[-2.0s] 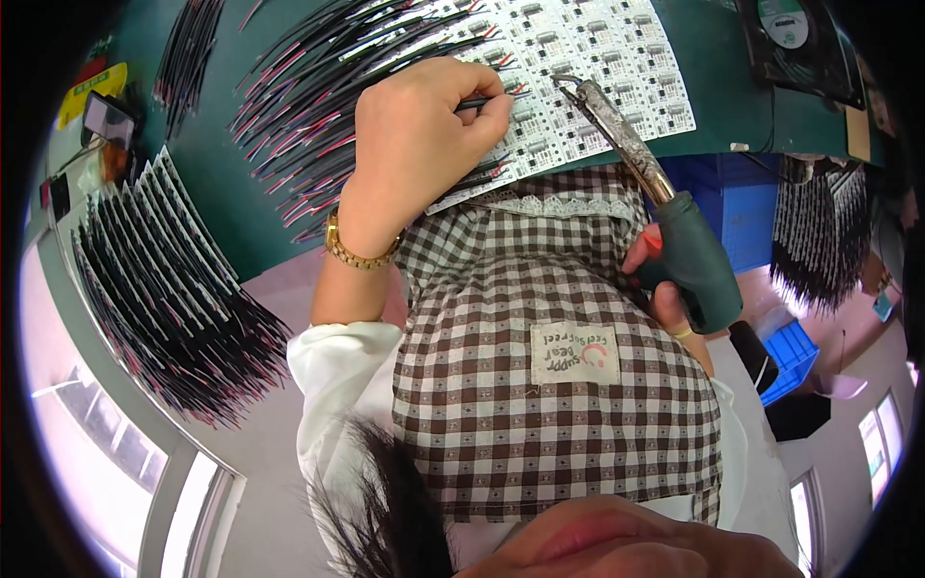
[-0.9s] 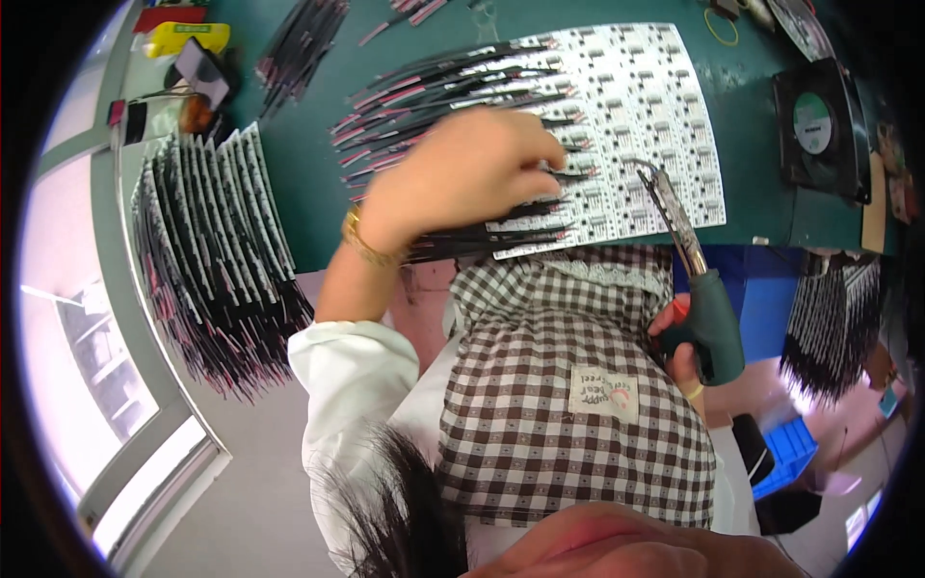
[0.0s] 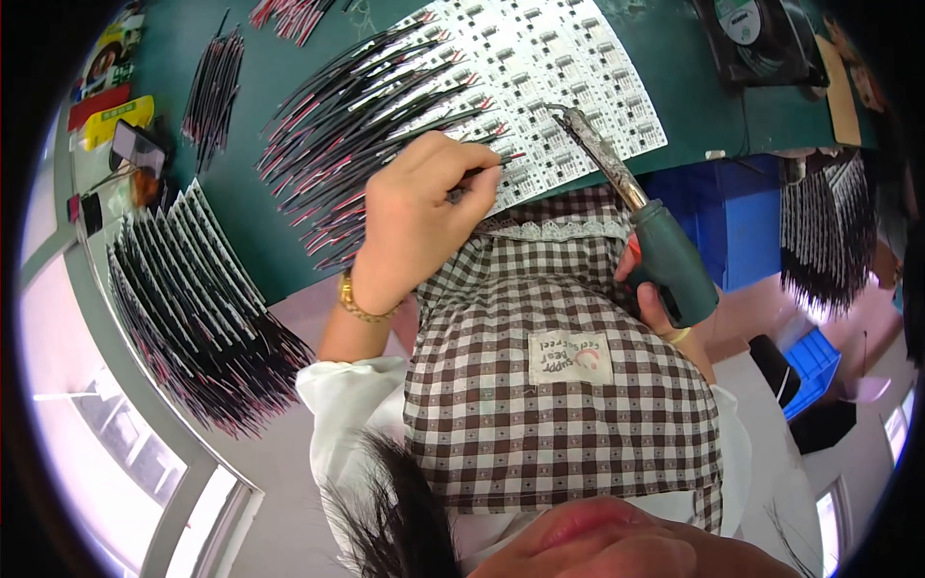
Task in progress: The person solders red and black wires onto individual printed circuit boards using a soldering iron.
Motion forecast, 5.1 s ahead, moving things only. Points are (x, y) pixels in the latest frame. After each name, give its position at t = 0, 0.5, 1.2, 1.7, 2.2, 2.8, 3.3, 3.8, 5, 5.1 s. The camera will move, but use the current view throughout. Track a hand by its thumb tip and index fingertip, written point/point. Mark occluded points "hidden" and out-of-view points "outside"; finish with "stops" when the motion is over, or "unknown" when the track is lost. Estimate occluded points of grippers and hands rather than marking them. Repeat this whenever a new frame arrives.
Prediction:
soldering iron with green handle: (646, 212) (631, 232) (639, 237) (632, 240) (633, 236) (650, 237) (665, 247) (677, 235) (648, 261) (645, 259)
black-sleeved red and black wire: hidden hidden hidden hidden hidden hidden hidden (341, 26) (460, 228) (459, 226)
left hand: (485, 170)/(489, 163) (489, 170)/(489, 170) (486, 169)/(488, 164) (489, 170)/(490, 168) (490, 165)/(487, 156) (495, 171)/(490, 168) outside (386, 2)/outside (516, 204)/(520, 205) (513, 202)/(515, 202)
right hand: (637, 298)/(630, 234) (629, 309)/(619, 264) (632, 307)/(625, 264) (628, 311)/(620, 268) (623, 308)/(619, 261) (638, 324)/(628, 256) (649, 338)/(633, 274) (667, 313)/(654, 263) (643, 327)/(633, 284) (637, 327)/(629, 281)

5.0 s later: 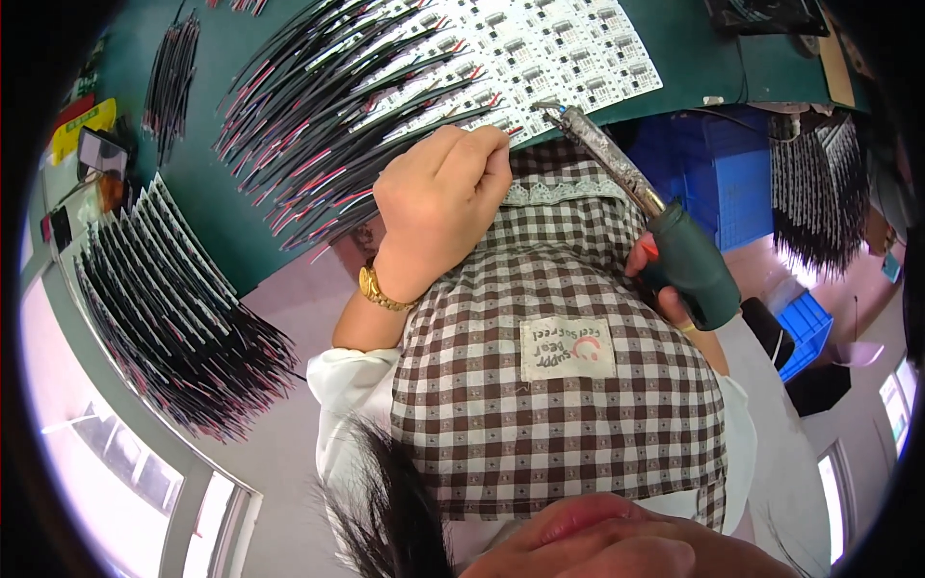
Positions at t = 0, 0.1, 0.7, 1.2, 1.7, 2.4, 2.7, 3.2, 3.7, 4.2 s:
soldering iron with green handle: (661, 215) (655, 214) (640, 215) (665, 215) (653, 213) (657, 214) (656, 211) (663, 210) (648, 208) (658, 212)
right hand: (659, 296)/(641, 245) (651, 296)/(636, 241) (640, 289)/(625, 243) (669, 296)/(638, 240) (651, 289)/(635, 241) (670, 295)/(639, 239) (656, 292)/(638, 243) (671, 292)/(637, 232) stops

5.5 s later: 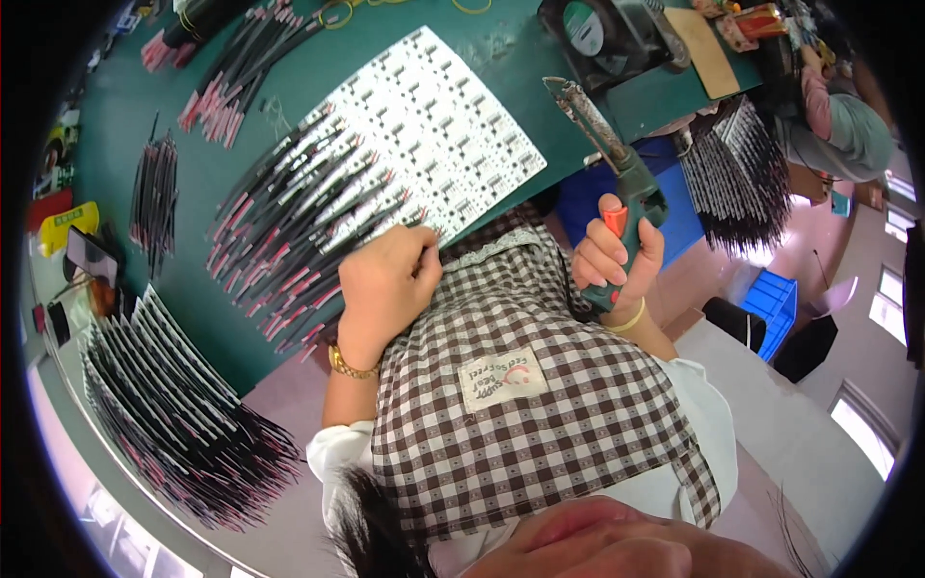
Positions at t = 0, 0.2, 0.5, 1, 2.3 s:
soldering iron with green handle: (630, 176) (621, 121) (560, 88) (482, 78) (463, 30)
left hand: (428, 246)/(430, 242) (408, 242)/(413, 229) (349, 255)/(300, 163) (255, 321)/(232, 276) (65, 367)/(62, 358)
right hand: (648, 217)/(616, 206) (655, 161)/(630, 147) (596, 132)/(543, 118) (481, 153)/(442, 117) (451, 63)/(417, 61)

